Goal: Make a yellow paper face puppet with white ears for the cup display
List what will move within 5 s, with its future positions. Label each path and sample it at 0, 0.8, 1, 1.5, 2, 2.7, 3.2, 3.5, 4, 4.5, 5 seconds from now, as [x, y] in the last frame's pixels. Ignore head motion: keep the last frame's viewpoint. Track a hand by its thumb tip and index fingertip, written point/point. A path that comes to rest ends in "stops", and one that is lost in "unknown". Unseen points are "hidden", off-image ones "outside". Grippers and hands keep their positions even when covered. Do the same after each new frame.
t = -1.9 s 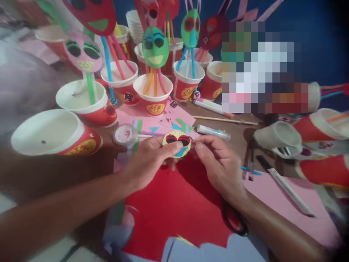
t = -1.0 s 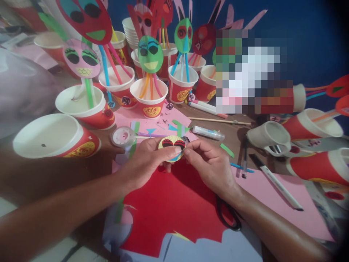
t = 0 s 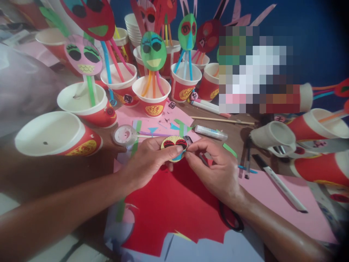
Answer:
yellow paper face: [174, 148] [174, 150] [175, 150] [175, 150] [181, 142] [178, 146] [178, 146] [177, 146] [180, 143] [177, 142] [175, 140]
right hand: [189, 152]/[188, 154] [190, 155]/[190, 160] [190, 156]/[189, 160] [190, 157]/[190, 162] [191, 152]/[193, 155] [190, 158]/[191, 162] [190, 156]/[189, 161] [190, 157]/[190, 163] [192, 149]/[195, 155] [198, 143]/[198, 148] [209, 187]/[213, 179]

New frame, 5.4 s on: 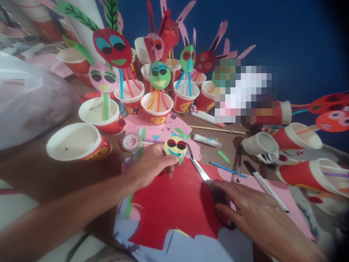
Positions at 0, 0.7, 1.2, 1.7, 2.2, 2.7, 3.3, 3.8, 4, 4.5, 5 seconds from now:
yellow paper face: [176, 148] [173, 146] [173, 148] [176, 152] [177, 155] [178, 156] [178, 160] [178, 160] [177, 161] [177, 162] [177, 157]
black-handled scissors: [208, 182] [220, 193] [224, 180] [215, 179] [213, 180] [212, 183] [215, 188] [215, 189] [215, 189] [214, 190] [219, 176]
left hand: [179, 160]/[178, 162] [177, 156]/[176, 158] [179, 161]/[176, 162] [179, 165]/[181, 167] [179, 168]/[178, 174] [180, 171]/[178, 177] [179, 174]/[177, 176] [179, 176]/[176, 177] [178, 176]/[177, 177] [177, 177]/[178, 178] [177, 170]/[176, 174]
right hand: [223, 202]/[214, 185] [237, 209]/[226, 193] [243, 197]/[234, 174] [239, 193]/[226, 175] [239, 196]/[226, 178] [242, 198]/[226, 181] [249, 204]/[230, 185] [249, 205]/[231, 188] stops

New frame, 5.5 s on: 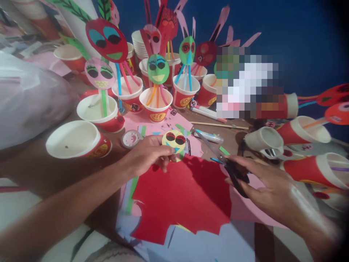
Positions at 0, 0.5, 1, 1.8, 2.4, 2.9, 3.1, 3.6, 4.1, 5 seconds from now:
yellow paper face: [174, 143] [173, 145] [178, 147] [183, 154] [176, 138] [167, 129] [168, 129] [163, 122] [169, 129] [190, 155]
black-handled scissors: [224, 159] [214, 167] [229, 134] [193, 142] [207, 129] [208, 134] [209, 132] [201, 137] [221, 132] [206, 133]
left hand: [175, 151]/[175, 153] [173, 154]/[174, 155] [178, 157]/[177, 160] [181, 163]/[181, 168] [178, 149]/[174, 156] [170, 140]/[171, 148] [169, 140]/[170, 149] [162, 136]/[164, 146] [169, 138]/[168, 150] [184, 163]/[184, 170]
right hand: [233, 174]/[226, 159] [234, 176]/[220, 162] [223, 153]/[218, 144] [186, 165]/[191, 148] [198, 144]/[202, 136] [207, 144]/[204, 132] [208, 144]/[206, 131] [219, 156]/[207, 137] [222, 149]/[218, 131] [197, 155]/[202, 139]

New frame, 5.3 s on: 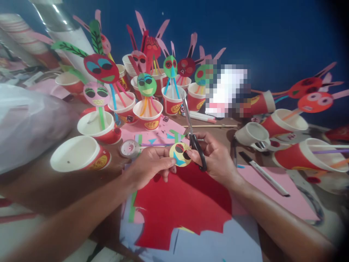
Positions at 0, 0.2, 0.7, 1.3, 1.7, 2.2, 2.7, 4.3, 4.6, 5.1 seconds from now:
yellow paper face: [181, 154] [178, 152] [170, 145] [161, 130] [165, 136] [181, 161] [180, 161] [158, 130] [165, 135] [168, 140]
black-handled scissors: [191, 134] [191, 132] [197, 137] [184, 156] [185, 165] [181, 167] [181, 167] [228, 145] [194, 150] [191, 154]
left hand: [176, 160]/[174, 165] [174, 157]/[170, 164] [167, 151]/[163, 155] [159, 138]/[159, 145] [162, 143]/[161, 152] [177, 167]/[178, 173] [177, 171]/[179, 179] [158, 138]/[157, 145] [164, 146]/[161, 149] [167, 148]/[166, 151]
right hand: [184, 153]/[190, 140] [186, 150]/[192, 138] [200, 161]/[196, 140] [197, 169]/[194, 158] [200, 178]/[197, 170] [188, 164]/[180, 161] [187, 168]/[182, 166] [232, 170]/[222, 145] [212, 167]/[196, 145] [210, 168]/[194, 148]

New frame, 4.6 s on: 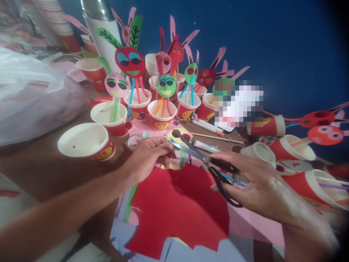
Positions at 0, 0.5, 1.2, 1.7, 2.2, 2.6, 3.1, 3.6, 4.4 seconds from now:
yellow paper face: [179, 138] [181, 144] [183, 150] [183, 152] [183, 152] [183, 150] [168, 127] [170, 133] [191, 157]
black-handled scissors: [205, 159] [201, 162] [199, 165] [200, 166] [201, 167] [204, 164] [205, 159] [196, 174] [199, 179]
left hand: [176, 149]/[172, 152] [179, 152]/[177, 155] [181, 155]/[179, 159] [179, 157]/[179, 159] [180, 157]/[179, 159] [182, 155]/[175, 158] [166, 133]/[165, 139] [166, 134]/[165, 143] [182, 154]/[183, 169]
right hand: [219, 180]/[208, 154] [217, 181]/[204, 157] [218, 182]/[205, 161] [218, 183]/[203, 164] [218, 183]/[204, 168] [216, 182]/[208, 163] [218, 173]/[211, 164] [214, 187]/[205, 183] [194, 165]/[198, 174]

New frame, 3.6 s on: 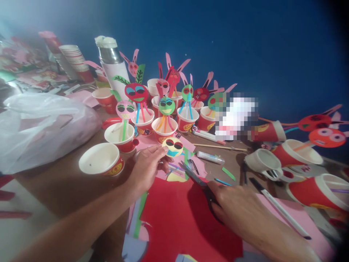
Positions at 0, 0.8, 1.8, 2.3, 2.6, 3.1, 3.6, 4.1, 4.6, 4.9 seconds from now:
yellow paper face: [173, 147] [194, 168] [187, 169] [190, 168] [188, 168] [188, 168] [195, 169] [195, 162] [195, 166] [202, 169]
left hand: [170, 148]/[169, 157] [186, 166]/[188, 181] [187, 173]/[185, 181] [187, 176]/[184, 183] [186, 174]/[184, 180] [186, 175]/[184, 181] [185, 172]/[183, 183] [178, 170]/[173, 188] [165, 167]/[160, 186] [176, 170]/[174, 183]
right hand: [221, 198]/[212, 194] [198, 176]/[202, 185] [191, 177]/[195, 187] [194, 178]/[199, 190] [204, 166]/[200, 178] [200, 171]/[200, 180] [203, 167]/[204, 174] [204, 161]/[206, 169] [206, 164]/[207, 173] [211, 171]/[212, 180]

